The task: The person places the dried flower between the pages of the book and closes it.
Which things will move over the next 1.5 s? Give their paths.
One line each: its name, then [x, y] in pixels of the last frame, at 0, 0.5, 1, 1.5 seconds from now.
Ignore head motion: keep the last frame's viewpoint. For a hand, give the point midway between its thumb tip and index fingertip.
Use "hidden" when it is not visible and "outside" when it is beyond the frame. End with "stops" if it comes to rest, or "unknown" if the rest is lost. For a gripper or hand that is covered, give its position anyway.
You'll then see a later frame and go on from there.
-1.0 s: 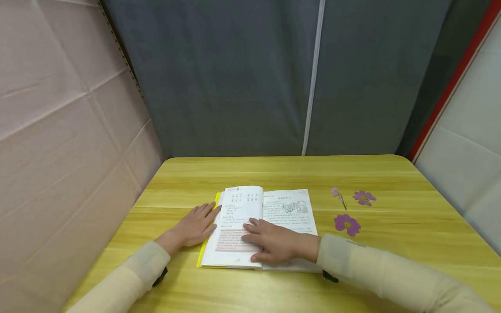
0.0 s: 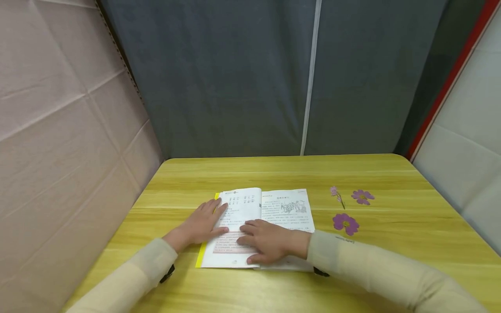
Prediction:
right hand: [241, 253] [240, 254] [241, 246] [262, 230]

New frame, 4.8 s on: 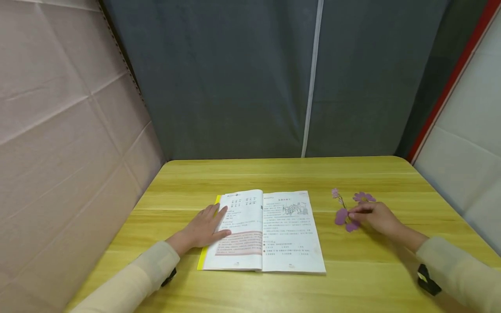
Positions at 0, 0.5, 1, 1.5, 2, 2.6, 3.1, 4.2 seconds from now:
dark purple dried flower: [348, 219] [336, 209] [314, 206] [290, 211] [279, 216] [276, 222] stops
right hand: [351, 216] [341, 206] [317, 203] [292, 207] [281, 211] [276, 218] [275, 219] [283, 209]

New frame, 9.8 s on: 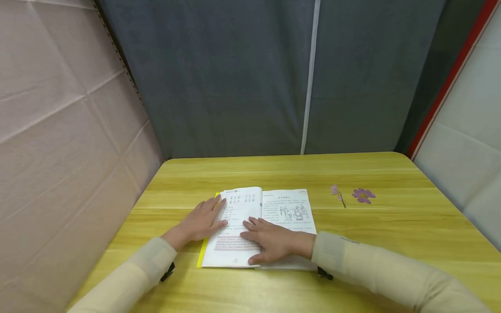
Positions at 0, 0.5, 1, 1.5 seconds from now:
right hand: [243, 250] [243, 250] [250, 235] [289, 207]

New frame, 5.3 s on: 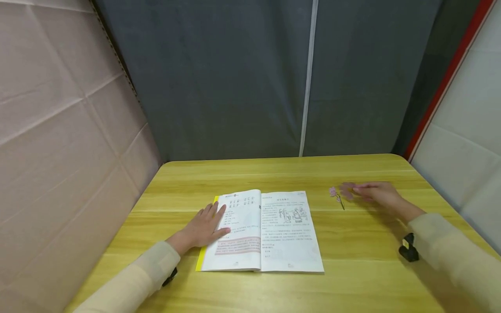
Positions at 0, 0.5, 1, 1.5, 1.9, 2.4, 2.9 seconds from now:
light purple dried flower: [350, 190] [327, 186] [296, 199] [280, 212] [278, 219] [276, 221] [272, 225]
right hand: [356, 189] [332, 184] [299, 196] [281, 206] [278, 212] [275, 215] [271, 219]

